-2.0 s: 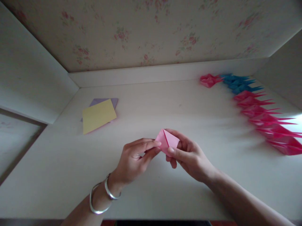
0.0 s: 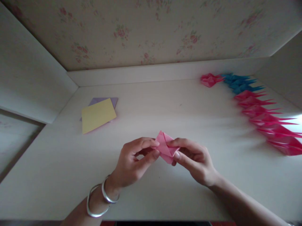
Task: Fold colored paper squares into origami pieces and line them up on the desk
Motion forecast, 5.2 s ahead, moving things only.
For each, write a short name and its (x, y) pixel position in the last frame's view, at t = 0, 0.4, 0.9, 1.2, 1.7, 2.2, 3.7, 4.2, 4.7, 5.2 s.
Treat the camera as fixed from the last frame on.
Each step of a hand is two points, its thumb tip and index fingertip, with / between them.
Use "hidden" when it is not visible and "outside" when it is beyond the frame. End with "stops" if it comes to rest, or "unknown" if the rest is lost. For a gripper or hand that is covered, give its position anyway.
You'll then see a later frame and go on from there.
pink origami piece: (166, 147) (165, 149) (165, 147) (165, 148) (165, 147) (164, 150) (162, 154) (159, 156) (162, 154) (163, 152)
left hand: (158, 155)/(160, 145) (153, 150)/(159, 149) (154, 150)/(159, 147) (155, 150)/(161, 140) (155, 149)/(165, 139) (157, 150)/(166, 142) (161, 147)/(164, 145) (157, 146)/(160, 146) (159, 146)/(161, 140) (159, 146)/(163, 141)
right hand: (172, 155)/(167, 148) (171, 154)/(168, 148) (171, 149)/(169, 151) (171, 147)/(171, 145) (169, 145)/(165, 139) (166, 143)/(163, 145) (162, 148)/(161, 151) (160, 149)/(159, 152) (166, 141)/(162, 149) (168, 143)/(161, 140)

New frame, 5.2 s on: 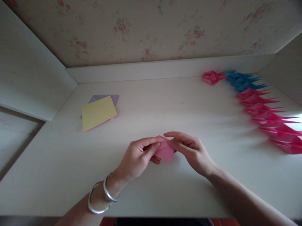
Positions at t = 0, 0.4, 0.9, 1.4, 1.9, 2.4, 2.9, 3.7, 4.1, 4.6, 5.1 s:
pink origami piece: (165, 150) (168, 148) (164, 143) (167, 151) (168, 155) (169, 156) (169, 152) (165, 143) (165, 146) (163, 154) (163, 153)
left hand: (160, 144)/(165, 139) (164, 156)/(167, 143) (160, 143)/(161, 157) (162, 153)/(168, 142) (158, 151)/(165, 144) (160, 154)/(166, 147) (165, 154)/(169, 145) (160, 146)/(164, 143) (159, 147)/(165, 145) (157, 152)/(166, 156) (153, 152)/(165, 156)
right hand: (170, 141)/(163, 138) (179, 143)/(171, 140) (168, 141)/(167, 147) (175, 146)/(170, 141) (178, 152)/(174, 152) (180, 151)/(179, 152) (175, 148)/(173, 149) (169, 146)/(165, 143) (169, 146)/(166, 145) (167, 150)/(164, 154) (167, 150)/(161, 153)

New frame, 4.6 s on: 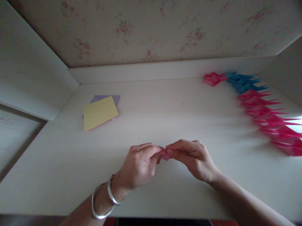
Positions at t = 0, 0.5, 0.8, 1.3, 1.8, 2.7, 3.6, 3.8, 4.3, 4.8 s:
pink origami piece: (165, 154) (164, 153) (164, 142) (166, 142) (165, 146) (165, 144) (161, 145) (166, 149) stops
left hand: (158, 152)/(168, 156) (154, 153)/(166, 156) (160, 141)/(163, 140) (162, 143)/(162, 137) (163, 146)/(165, 156) (163, 143)/(170, 143) (159, 142)/(164, 138) (165, 147)/(168, 140) (167, 146)/(171, 143) (166, 145)/(169, 146)
right hand: (168, 151)/(165, 154) (169, 150)/(162, 153) (173, 149)/(164, 147) (170, 140)/(167, 132) (170, 143)/(164, 147) (165, 149)/(162, 142) (169, 150)/(162, 136) (171, 148)/(163, 140) (172, 145)/(166, 144) (173, 147)/(165, 143)

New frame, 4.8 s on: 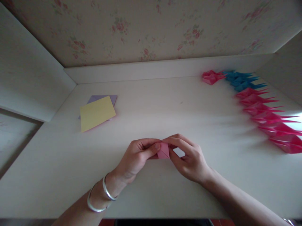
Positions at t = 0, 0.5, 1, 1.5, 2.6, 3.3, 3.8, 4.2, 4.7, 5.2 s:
pink origami piece: (163, 150) (160, 147) (159, 144) (160, 140) (161, 142) (161, 134) stops
left hand: (163, 145)/(167, 146) (161, 142)/(166, 142) (158, 140)/(161, 146) (154, 139)/(159, 131) (153, 137)/(156, 138) (145, 131)/(148, 133) (148, 132)/(150, 134) (151, 136)/(151, 135) (150, 136)/(150, 128) (149, 132)/(150, 131)
right hand: (171, 147)/(162, 143) (169, 146)/(165, 146) (173, 152)/(163, 152) (169, 142)/(164, 140) (169, 140)/(164, 143) (181, 128)/(176, 132) (179, 129)/(176, 131) (175, 128)/(173, 127) stops

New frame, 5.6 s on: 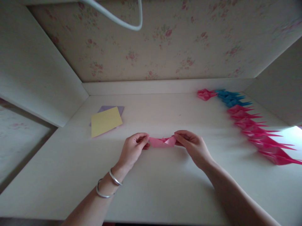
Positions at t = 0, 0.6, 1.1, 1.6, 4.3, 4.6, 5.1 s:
pink origami piece: (163, 142) (162, 143) (165, 146) (165, 147) (208, 100) stops
left hand: (150, 137)/(150, 136) (152, 139)/(154, 140) (154, 142)/(158, 143) (153, 139)/(156, 142) (125, 129)/(129, 128) (101, 131)/(107, 127) (100, 125)/(104, 128)
right hand: (176, 135)/(174, 134) (179, 132)/(176, 131) (168, 141)/(166, 146) (179, 145)/(176, 143) unknown

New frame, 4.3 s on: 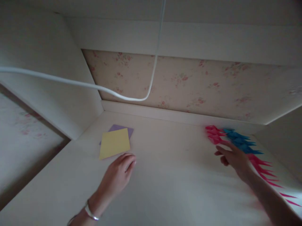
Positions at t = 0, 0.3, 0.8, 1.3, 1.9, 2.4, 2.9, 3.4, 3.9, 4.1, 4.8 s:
yellow paper square: (115, 143) (115, 143) (115, 138) (116, 139) (114, 137) (144, 155) (161, 177) (162, 184) (168, 173) (169, 179) (169, 185)
left hand: (135, 162)/(138, 160) (111, 155)/(116, 151) (111, 149)/(113, 151) (113, 151)/(114, 153) (108, 143)/(112, 138) (122, 157)/(119, 144) (149, 169)/(147, 163) (153, 180)/(151, 171) (146, 181)/(152, 176) (156, 195)/(159, 187) (161, 204)/(162, 180)

